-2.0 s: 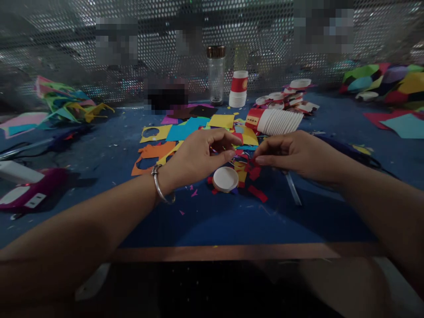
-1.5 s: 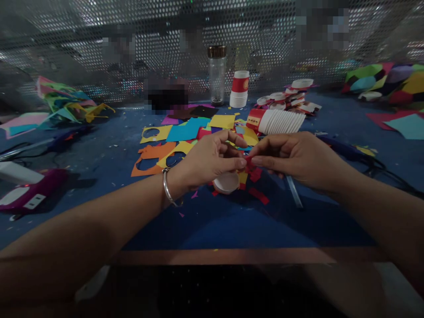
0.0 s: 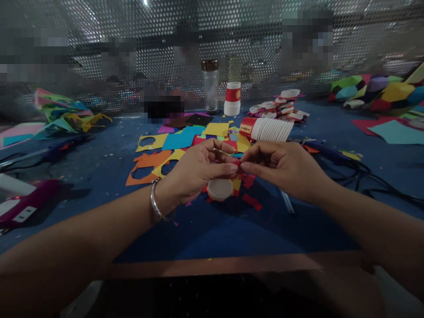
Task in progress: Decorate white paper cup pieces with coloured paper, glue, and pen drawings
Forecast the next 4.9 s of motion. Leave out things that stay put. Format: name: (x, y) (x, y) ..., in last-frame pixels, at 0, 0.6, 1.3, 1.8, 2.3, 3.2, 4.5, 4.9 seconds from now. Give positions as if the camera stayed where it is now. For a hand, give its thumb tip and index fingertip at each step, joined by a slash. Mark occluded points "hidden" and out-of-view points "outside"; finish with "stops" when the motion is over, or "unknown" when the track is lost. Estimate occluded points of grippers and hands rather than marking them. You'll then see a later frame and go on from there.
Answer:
left hand: (240, 170)/(231, 152) (234, 159)/(229, 156) (235, 170)/(235, 157) (236, 164)/(229, 159) (235, 163)/(229, 158) (240, 165)/(237, 161) (242, 162)/(235, 167) (244, 163)/(236, 169)
right hand: (235, 169)/(243, 168) (242, 168)/(238, 166) (240, 169)/(239, 168) (240, 168)/(239, 169) (240, 164)/(241, 168) (242, 164)/(247, 172) (240, 159)/(246, 173) (240, 163)/(246, 172)

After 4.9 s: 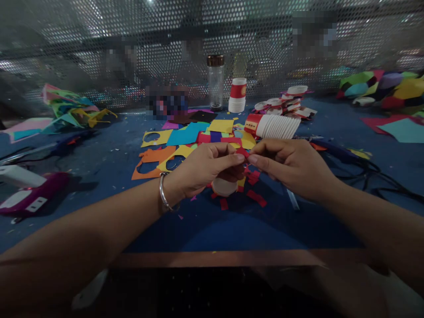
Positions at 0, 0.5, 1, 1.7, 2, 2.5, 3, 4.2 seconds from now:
white paper cup base: (225, 186) (225, 186) (225, 186) (225, 186) (225, 186) (232, 176) (229, 174) (232, 177)
small red paper piece: (244, 155) (244, 156) (248, 157) (251, 157) (248, 155) (257, 162) (255, 171) hidden
left hand: (250, 158)/(242, 165) (246, 156)/(244, 169) (246, 157)/(244, 159) (245, 157)/(249, 158) (242, 151)/(239, 152) (238, 161)/(245, 154) (241, 187)/(240, 152) (221, 208)/(223, 205)
right hand: (246, 158)/(252, 168) (241, 158)/(252, 166) (251, 160)/(256, 169) (255, 159)/(257, 167) (255, 156)/(259, 165) (261, 162)/(264, 168) (258, 173)/(264, 175) (254, 168)/(262, 172)

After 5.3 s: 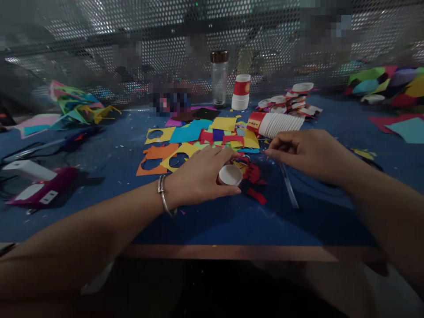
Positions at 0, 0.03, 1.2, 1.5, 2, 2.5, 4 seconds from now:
white paper cup base: (231, 175) (230, 176) (228, 187) stops
clear pen with black tip: (289, 186) (289, 186) (294, 155) (295, 145) (266, 163) (258, 162) (264, 166)
left hand: (238, 188)/(236, 160) (237, 189)/(236, 161) (231, 203)/(241, 164) (233, 201)/(236, 166) (230, 197)/(237, 158) stops

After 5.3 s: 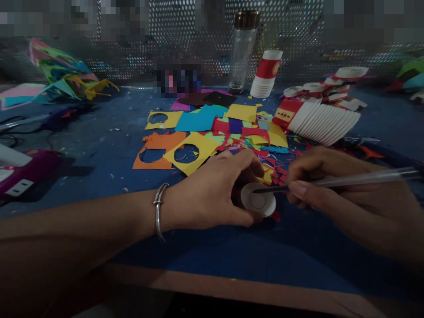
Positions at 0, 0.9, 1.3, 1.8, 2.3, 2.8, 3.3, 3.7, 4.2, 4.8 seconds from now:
clear pen with black tip: (344, 181) (337, 186) (353, 184) (353, 185) (351, 198) (342, 198) (340, 200) (344, 183) (349, 182) (348, 177)
left hand: (261, 219)/(261, 181) (261, 220)/(262, 183) (262, 222)/(260, 181) (262, 221)/(259, 182) (268, 223)/(261, 182) (260, 217)/(262, 181) (257, 217)/(263, 181) (260, 215)/(265, 180) (260, 218)/(265, 181) (259, 219)/(264, 185)
right hand: (290, 178)/(291, 193) (280, 186)/(282, 192) (299, 178)/(300, 190) (301, 180)/(302, 192) (297, 189)/(298, 200) (291, 191)/(293, 202) (283, 195)/(293, 214) (295, 187)/(302, 204) (294, 186)/(304, 204) (287, 182)/(300, 208)

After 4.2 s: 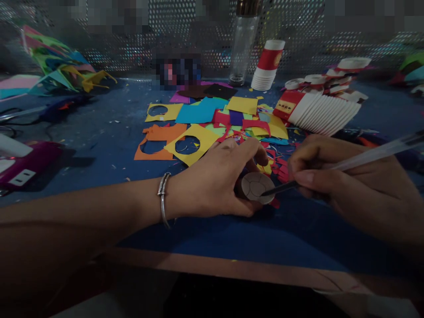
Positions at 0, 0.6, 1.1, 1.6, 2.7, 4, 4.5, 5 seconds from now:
clear pen with black tip: (347, 164) (347, 160) (335, 138) (339, 144) (339, 143) (352, 153) (350, 155) (350, 163)
left hand: (260, 204)/(265, 169) (259, 205)/(265, 173) (256, 203)/(260, 172) (256, 203)/(255, 177) (260, 209)/(262, 170) (258, 209)/(259, 176) stops
right hand: (294, 171)/(304, 188) (288, 168)/(299, 191) (286, 156)/(293, 173) (288, 157)/(294, 176) (289, 148)/(294, 168) (289, 157)/(295, 174) (289, 157)/(295, 175) (290, 160)/(295, 176)

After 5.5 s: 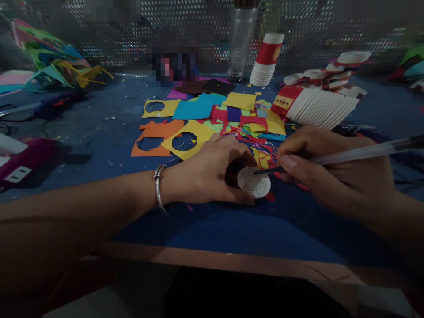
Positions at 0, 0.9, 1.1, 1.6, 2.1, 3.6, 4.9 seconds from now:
clear pen with black tip: (341, 157) (339, 155) (337, 157) (336, 161) (337, 159) (339, 170) (339, 171)
right hand: (280, 158)/(286, 175) (284, 153)/(285, 169) (287, 154)/(287, 170) (285, 159)/(285, 175) (282, 157)/(283, 171) (278, 166)/(282, 183) (279, 170)/(287, 188)

